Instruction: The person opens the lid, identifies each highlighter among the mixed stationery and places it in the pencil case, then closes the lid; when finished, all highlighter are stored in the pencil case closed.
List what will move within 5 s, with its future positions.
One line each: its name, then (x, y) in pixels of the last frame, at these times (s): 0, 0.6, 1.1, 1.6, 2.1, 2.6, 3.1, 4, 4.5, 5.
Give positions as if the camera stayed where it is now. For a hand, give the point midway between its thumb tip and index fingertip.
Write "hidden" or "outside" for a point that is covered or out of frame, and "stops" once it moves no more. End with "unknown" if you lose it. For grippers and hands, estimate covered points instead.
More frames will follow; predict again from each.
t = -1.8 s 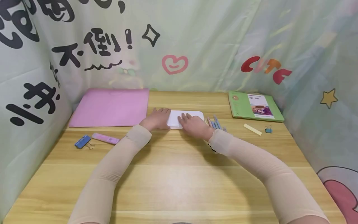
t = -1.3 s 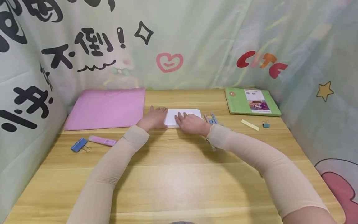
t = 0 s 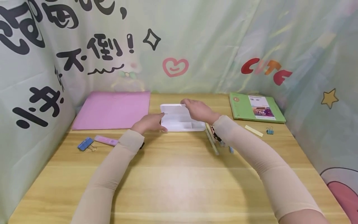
pale cream highlighter: (213, 143) (213, 143) (213, 143) (213, 143) (213, 143) (211, 142) (199, 122) (182, 123) stops
right hand: (189, 105) (187, 97) (189, 97) (196, 102) (218, 137) (213, 141) (203, 123) (187, 121) (193, 119) (215, 134)

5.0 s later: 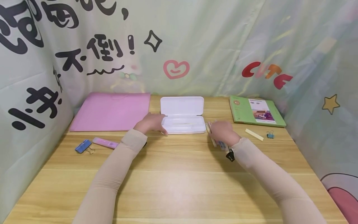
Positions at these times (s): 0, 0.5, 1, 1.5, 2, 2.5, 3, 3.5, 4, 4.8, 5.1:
yellow highlighter: (211, 136) (211, 135) (210, 130) (194, 121) (185, 123) stops
pink highlighter: (216, 136) (216, 136) (216, 136) (216, 136) (216, 136) (216, 136) (216, 136) (210, 134) (210, 128) (183, 120) (182, 121)
right hand: (216, 137) (215, 140) (216, 138) (202, 123) (191, 122) (196, 122) (211, 133) (214, 141) (214, 128) (191, 119) (190, 121)

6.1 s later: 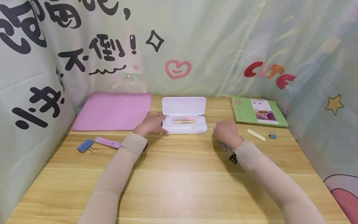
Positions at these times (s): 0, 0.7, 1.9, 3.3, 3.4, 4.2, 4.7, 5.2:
light blue highlighter: (223, 144) (220, 138) (184, 121) stops
gray-green highlighter: (227, 145) (227, 145) (227, 145) (227, 145) (227, 145) (220, 138) (193, 122) (182, 123)
right hand: (223, 133) (224, 137) (190, 118) (221, 128) (223, 130) (223, 135) (199, 124) (186, 121)

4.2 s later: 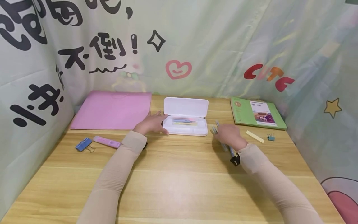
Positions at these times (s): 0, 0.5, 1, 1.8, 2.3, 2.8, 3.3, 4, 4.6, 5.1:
gray-green highlighter: (220, 139) (194, 123) (182, 123) stops
blue highlighter: (219, 126) (219, 126) (219, 126) (219, 126) (219, 126) (221, 131) (213, 123) (185, 120) stops
right hand: (222, 136) (199, 124) (186, 122) (202, 121) (227, 130) (227, 133) (217, 125) (191, 119) (197, 117) (219, 120)

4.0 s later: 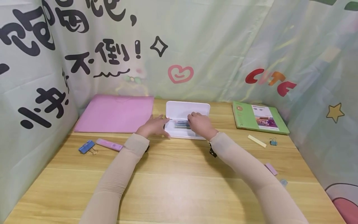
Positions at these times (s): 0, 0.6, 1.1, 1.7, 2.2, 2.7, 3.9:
blue highlighter: (232, 150) (232, 150) (232, 150) (232, 150) (230, 148) (205, 124) (184, 125)
right hand: (192, 122) (199, 121) (220, 124) (233, 142) (231, 140) (213, 128) (184, 123)

